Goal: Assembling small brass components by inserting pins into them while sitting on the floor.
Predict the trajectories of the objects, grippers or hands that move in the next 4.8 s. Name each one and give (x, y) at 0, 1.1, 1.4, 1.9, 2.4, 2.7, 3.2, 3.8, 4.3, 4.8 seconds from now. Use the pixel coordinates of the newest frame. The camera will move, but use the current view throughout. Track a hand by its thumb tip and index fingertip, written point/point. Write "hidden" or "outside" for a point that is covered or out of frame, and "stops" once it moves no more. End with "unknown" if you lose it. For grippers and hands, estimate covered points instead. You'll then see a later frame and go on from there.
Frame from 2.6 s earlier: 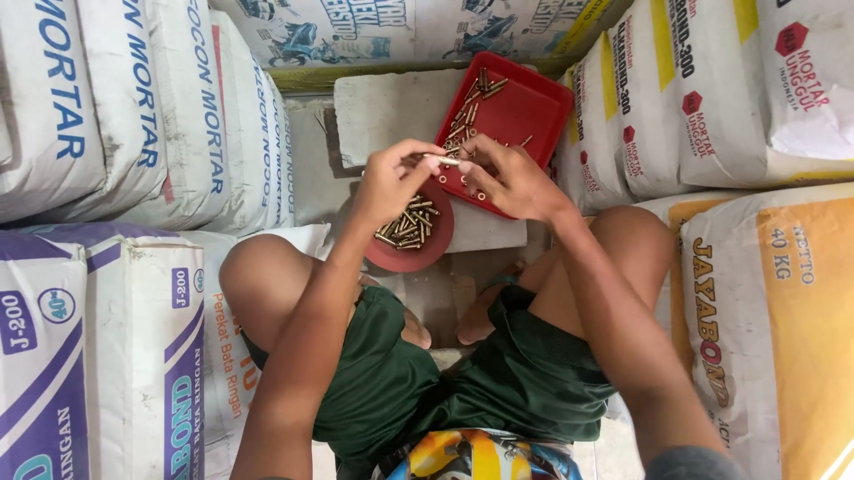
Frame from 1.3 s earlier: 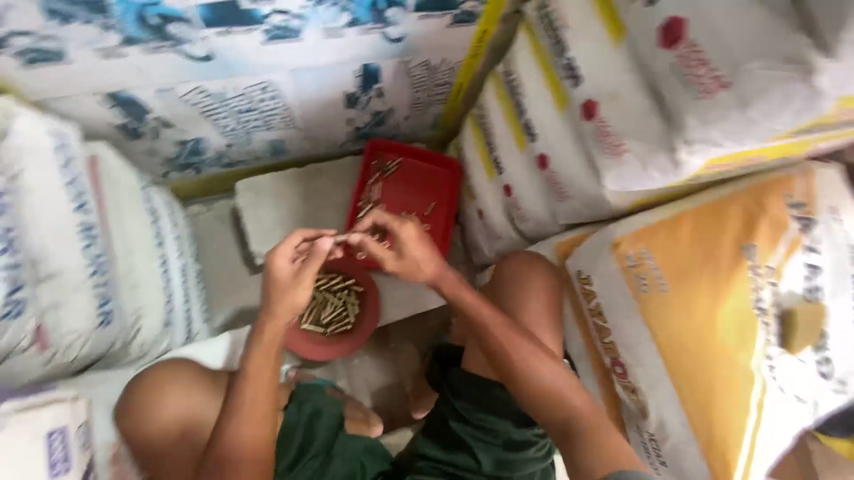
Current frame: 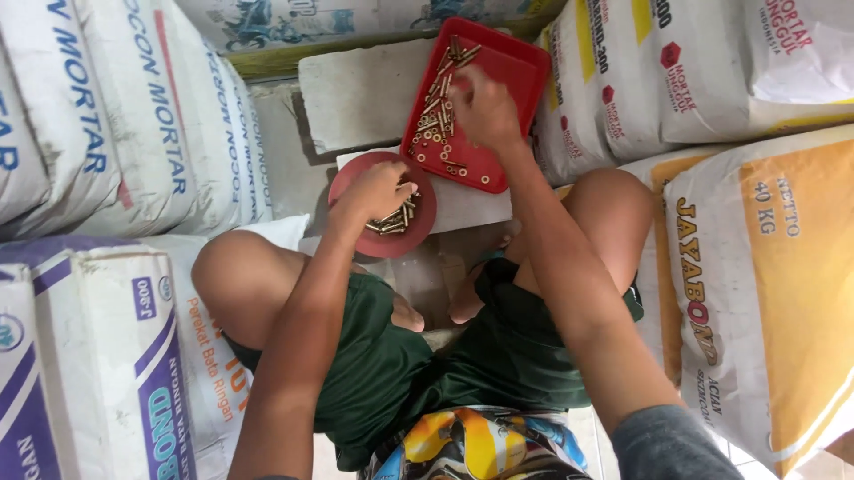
brass sleeve anchor: hidden (473, 130) (465, 105) (448, 51) (419, 110) (411, 123) (405, 105) (390, 125) (405, 92) (411, 116)
left hand: (409, 187)/(403, 170) (428, 172)/(431, 173) (429, 159)/(431, 155) (385, 104)/(383, 74) (412, 118)/(425, 121) (397, 114)/(414, 119) (382, 85)/(374, 54) (341, 101)/(392, 86) (397, 102)/(415, 109) (403, 125)/(404, 142)
right hand: (456, 92)/(462, 75) (473, 140)/(473, 126) (478, 112)/(477, 108) (467, 43)/(448, 41) (424, 102)/(418, 103) (421, 107)/(413, 113) (426, 95)/(412, 91) (381, 133)/(376, 135) (404, 77)/(398, 81) (444, 152)/(442, 146)

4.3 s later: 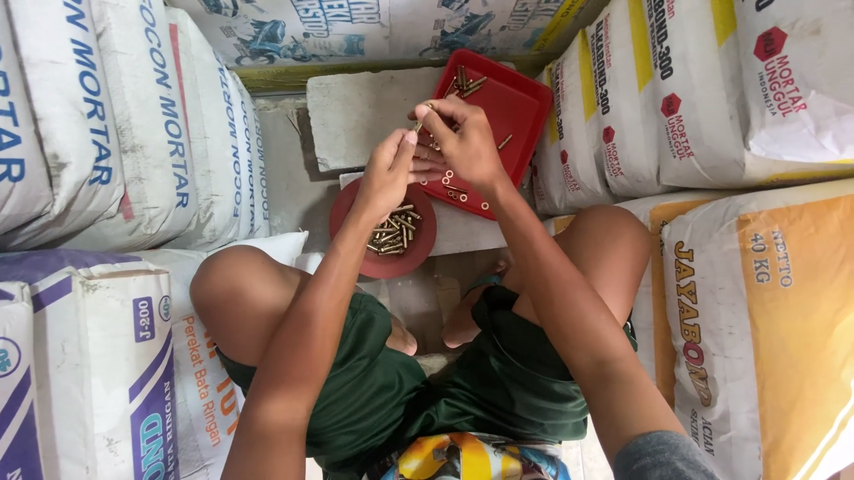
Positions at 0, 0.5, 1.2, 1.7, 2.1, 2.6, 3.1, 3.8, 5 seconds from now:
brass sleeve anchor: (419, 125) (421, 146) (418, 142) (422, 144) (416, 135) (435, 162) stops
left hand: (410, 134)/(427, 142) (413, 154)/(413, 170) (407, 151)/(408, 167) (409, 155)/(410, 169) (402, 145)/(408, 158) (421, 171)/(433, 184) (421, 172)/(434, 186) (435, 172)/(451, 183) (430, 175)/(443, 191)
right hand: (421, 112)/(414, 116) (449, 178)/(447, 171) (449, 182)/(448, 170) (439, 169)/(433, 166) (439, 130)/(443, 123) (455, 156)/(455, 142) (454, 147)/(453, 134) (462, 141)/(456, 132) (459, 162)/(462, 141)

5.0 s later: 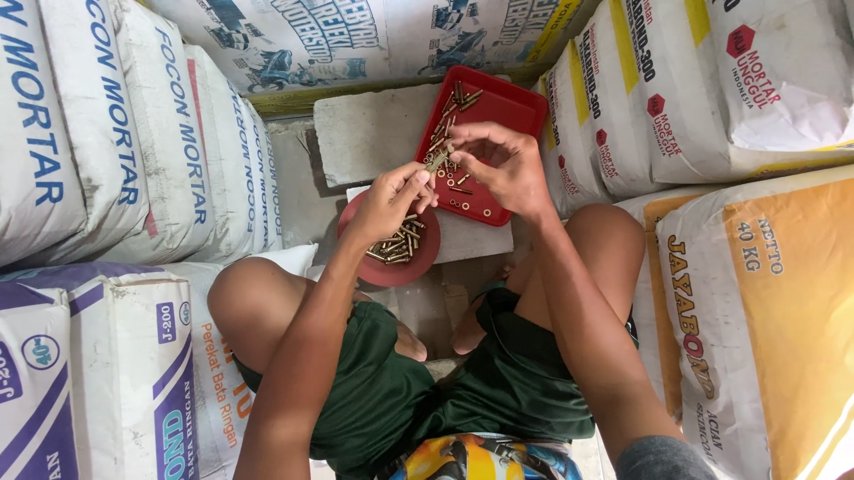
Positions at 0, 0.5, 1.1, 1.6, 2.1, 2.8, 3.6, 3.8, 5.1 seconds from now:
brass sleeve anchor: (436, 160) (435, 164) (435, 164) (435, 166) (428, 162) (425, 163) (424, 163) stops
small brass nut: (447, 148) (446, 157) (450, 157) (448, 161) (444, 158) (441, 161) (441, 159) (441, 158) (434, 161)
left hand: (426, 173)/(439, 187) (425, 174)/(438, 190) (426, 174)/(438, 193) (419, 180)/(432, 183) (411, 177)/(418, 164) (411, 175)/(417, 163) (414, 172)/(419, 162) (413, 174)/(418, 164) (402, 154)/(412, 184)
right hand: (453, 159)/(453, 139) (451, 159)/(454, 151) (461, 157)/(451, 137) (455, 159)/(454, 161) (454, 142)/(459, 168) (460, 145)/(456, 165) (448, 163)/(444, 158) (447, 169)/(444, 159) (433, 170)/(427, 157)

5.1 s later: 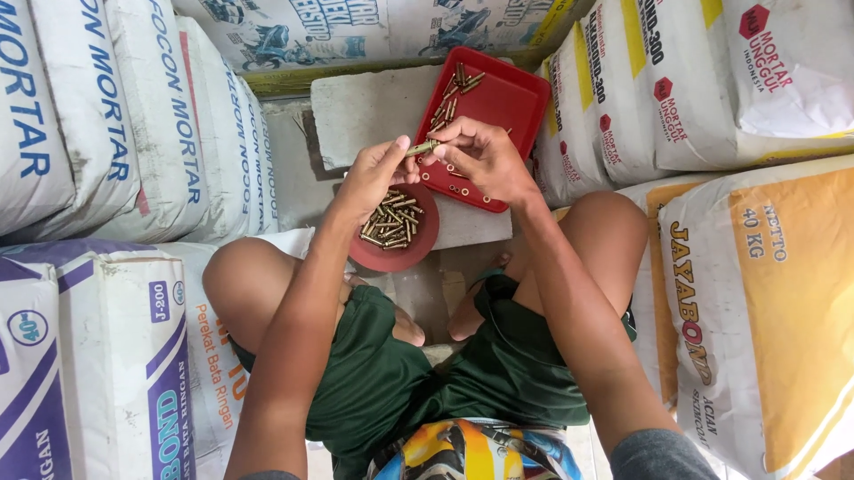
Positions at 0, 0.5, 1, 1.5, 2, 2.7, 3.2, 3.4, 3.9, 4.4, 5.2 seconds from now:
brass sleeve anchor: (419, 149) (417, 143) (386, 197) hidden hidden hidden hidden hidden hidden hidden hidden
brass sleeve tube: hidden hidden hidden hidden hidden hidden (416, 108) (406, 126) (387, 132) (404, 142) (378, 120)
thin brass pin: hidden hidden hidden hidden hidden hidden (429, 114) (423, 132) (412, 138) (435, 124) (419, 118)
left hand: (403, 137)/(413, 168) (401, 143)/(409, 152) (364, 195)/(351, 183) (418, 180)/(417, 170) (442, 180)/(445, 179) (439, 185)/(442, 183) (427, 119)/(425, 106) (414, 135)/(414, 126) (371, 130)/(378, 126) (390, 138)/(390, 137) (365, 123)/(366, 121)
right hand: (434, 153)/(428, 140) (428, 145)/(423, 141) (407, 172)/(402, 163) (463, 128)/(465, 123) (466, 178)/(460, 164) (466, 190)/(464, 187) (434, 126)/(427, 119) (431, 144)/(423, 132) (427, 152)/(417, 145) (440, 128)/(443, 106) (437, 121)/(430, 110)

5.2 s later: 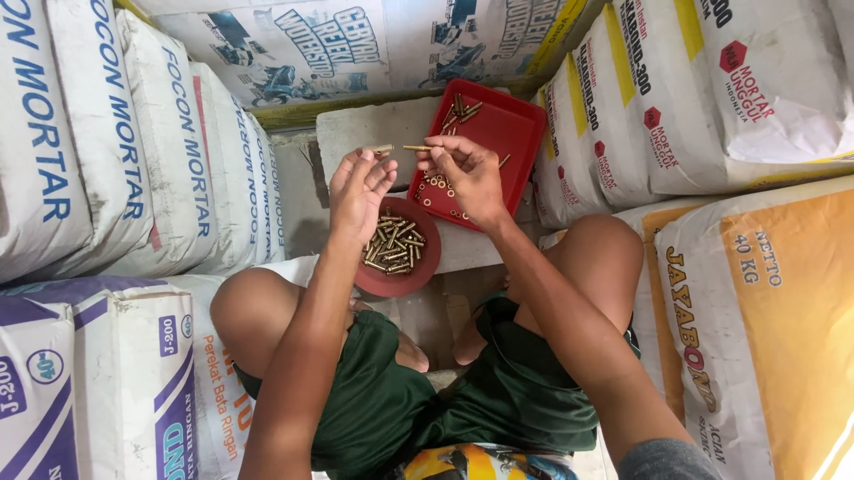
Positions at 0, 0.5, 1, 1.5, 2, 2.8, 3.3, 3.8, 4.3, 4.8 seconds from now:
brass sleeve tube: (379, 149) (383, 151) (396, 155) (388, 151) (409, 168) (412, 179) (418, 188) (425, 196) (418, 187) (417, 185)
thin brass pin: (418, 148) (412, 151) (416, 153) (383, 142) (406, 160) (413, 170) (423, 182) (431, 191) (423, 181) (422, 179)
left hand: (366, 153)/(368, 151) (376, 157)/(375, 152) (390, 161)/(387, 155) (390, 166)/(393, 158) (409, 172)/(415, 172) (415, 192)/(414, 184) (414, 197)/(413, 190) (418, 206)/(418, 201) (411, 199)/(410, 195) (411, 197)/(412, 192)
right hand: (435, 151)/(427, 140) (430, 155)/(424, 143) (430, 156)/(425, 142) (400, 199)/(400, 151) (411, 198)/(401, 153) (424, 198)/(406, 154) (470, 169)/(475, 161) (463, 213)/(465, 200) (473, 210)/(473, 205) (465, 182)/(459, 175)

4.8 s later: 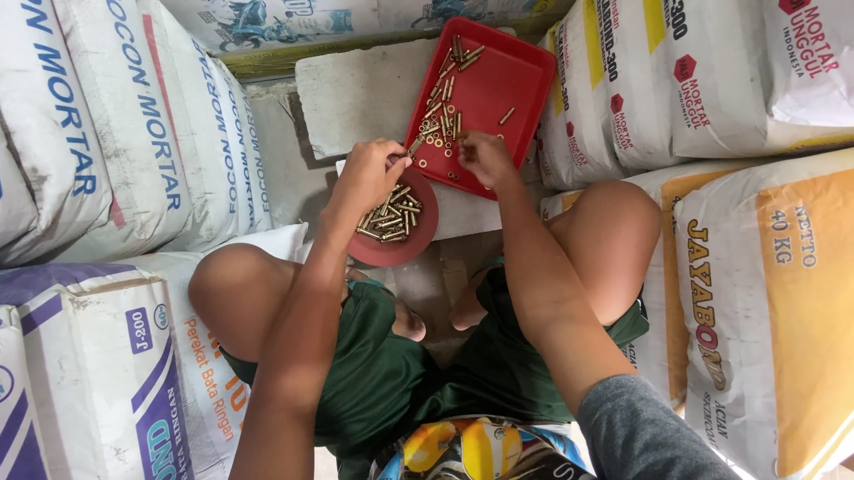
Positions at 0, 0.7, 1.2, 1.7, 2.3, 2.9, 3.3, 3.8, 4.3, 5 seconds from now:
brass sleeve tube: (412, 148) (413, 147) (409, 144) (410, 150) (416, 156) (421, 161) stops
small brass nut: hidden hidden hidden (477, 112) (456, 121) (427, 133) (430, 131) (427, 136) (429, 139) (429, 146)
left hand: (406, 162)/(406, 157) (406, 160)/(406, 154) (403, 158)/(403, 154) (402, 166)/(402, 160) (425, 182)/(423, 171) (427, 183)/(430, 173) (428, 180)/(432, 171) (432, 176)/(435, 164) (426, 172)/(430, 162) (425, 173)/(423, 163)
right hand: (464, 141)/(457, 133) (457, 175)/(467, 176) (466, 133)/(467, 140) (476, 107)/(464, 86) (460, 117)/(439, 97) (429, 143)/(405, 127) (432, 137)/(410, 119) (430, 143)/(408, 122) (434, 138)/(408, 119) (437, 142)/(422, 116)

